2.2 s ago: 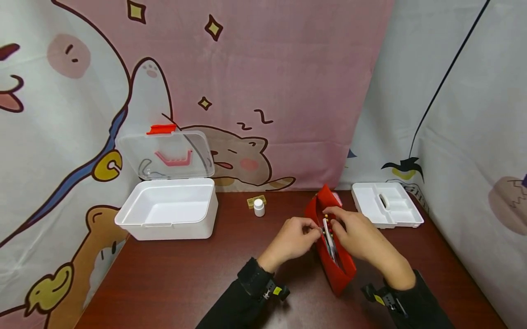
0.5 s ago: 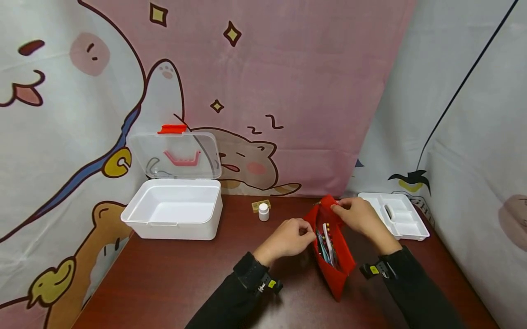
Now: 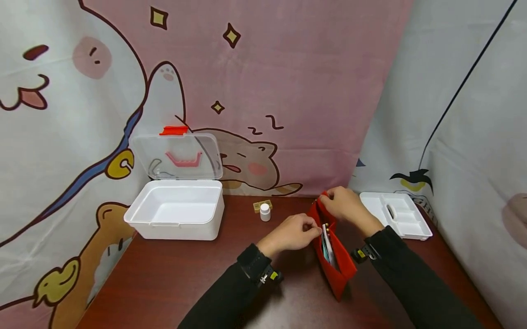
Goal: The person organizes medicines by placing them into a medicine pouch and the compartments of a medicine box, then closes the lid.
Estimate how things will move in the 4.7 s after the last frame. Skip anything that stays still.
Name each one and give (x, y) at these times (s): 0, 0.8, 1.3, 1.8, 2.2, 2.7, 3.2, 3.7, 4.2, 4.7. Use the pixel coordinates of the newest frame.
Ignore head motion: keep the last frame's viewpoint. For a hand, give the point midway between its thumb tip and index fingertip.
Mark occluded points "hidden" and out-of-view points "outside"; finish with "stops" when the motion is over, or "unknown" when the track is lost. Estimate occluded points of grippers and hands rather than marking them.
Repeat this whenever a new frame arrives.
left hand: (320, 233) (317, 206) (319, 205) (320, 206) (325, 212) (325, 219) (327, 228) (331, 237) (330, 231) (332, 230)
right hand: (329, 203) (328, 202) (327, 201) (329, 199) (333, 197) (333, 195) (334, 194) stops

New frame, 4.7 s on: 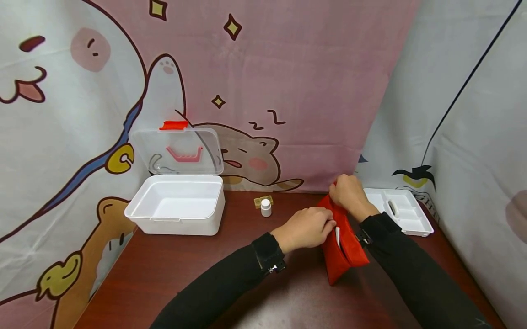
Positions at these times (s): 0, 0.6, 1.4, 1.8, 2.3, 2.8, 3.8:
left hand: (334, 227) (333, 231) (331, 233) (331, 233) (333, 236) (326, 237) (334, 251)

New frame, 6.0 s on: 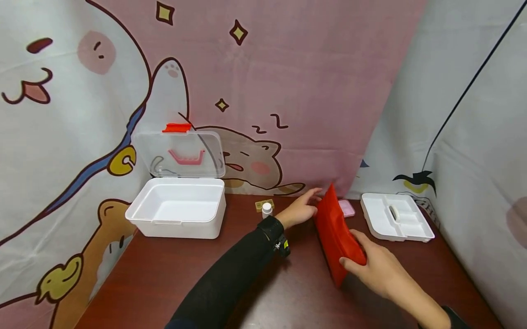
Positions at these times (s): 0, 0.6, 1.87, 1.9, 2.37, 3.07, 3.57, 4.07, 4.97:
red zippered pouch: (337, 235) (336, 231) (264, 211) (259, 210) (203, 191) (179, 192) (175, 198) (175, 202) (177, 205)
left hand: (323, 201) (310, 214) (235, 197) (231, 195) (173, 174) (149, 181) (147, 193) unknown
right hand: (345, 246) (363, 238) (292, 208) (289, 207) (243, 193) (211, 194) (204, 199) (193, 205) (186, 210)

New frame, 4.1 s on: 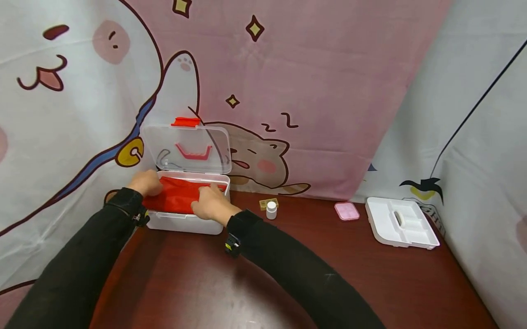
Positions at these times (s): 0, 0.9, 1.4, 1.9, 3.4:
red zippered pouch: (181, 196) (183, 200) (185, 201) (187, 202) (190, 203)
right hand: (199, 201) (192, 205) (189, 211) (191, 216) (412, 243)

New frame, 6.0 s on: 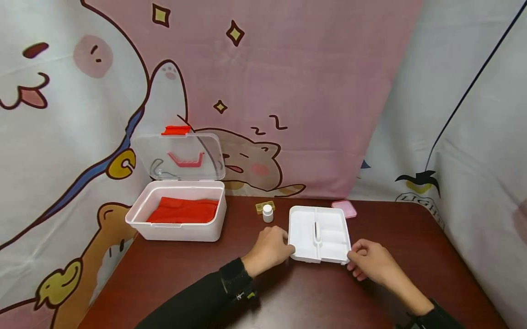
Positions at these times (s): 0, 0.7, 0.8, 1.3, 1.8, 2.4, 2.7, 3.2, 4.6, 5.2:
white compartment tray: (319, 234) (302, 241) stops
small pink pill case: (344, 208) (344, 208) (344, 208) (344, 208) (341, 208) (340, 208) (339, 207) (309, 214) (284, 245) (284, 247)
left hand: (293, 251) (277, 253) (277, 246) (281, 238) (285, 245) stops
right hand: (354, 257) (336, 263) (336, 262) (344, 244) (346, 209) (346, 210) (345, 210) (313, 218) (288, 251) (289, 253)

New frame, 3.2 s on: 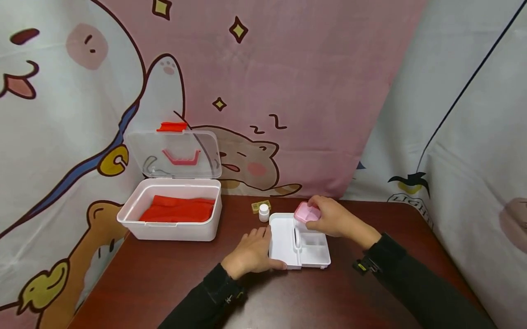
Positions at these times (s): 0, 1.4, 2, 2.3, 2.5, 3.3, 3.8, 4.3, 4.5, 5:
small pink pill case: (307, 214) (281, 245) stops
right hand: (311, 217) (286, 251) (286, 252) (285, 251) (286, 238) (328, 235) (321, 246) stops

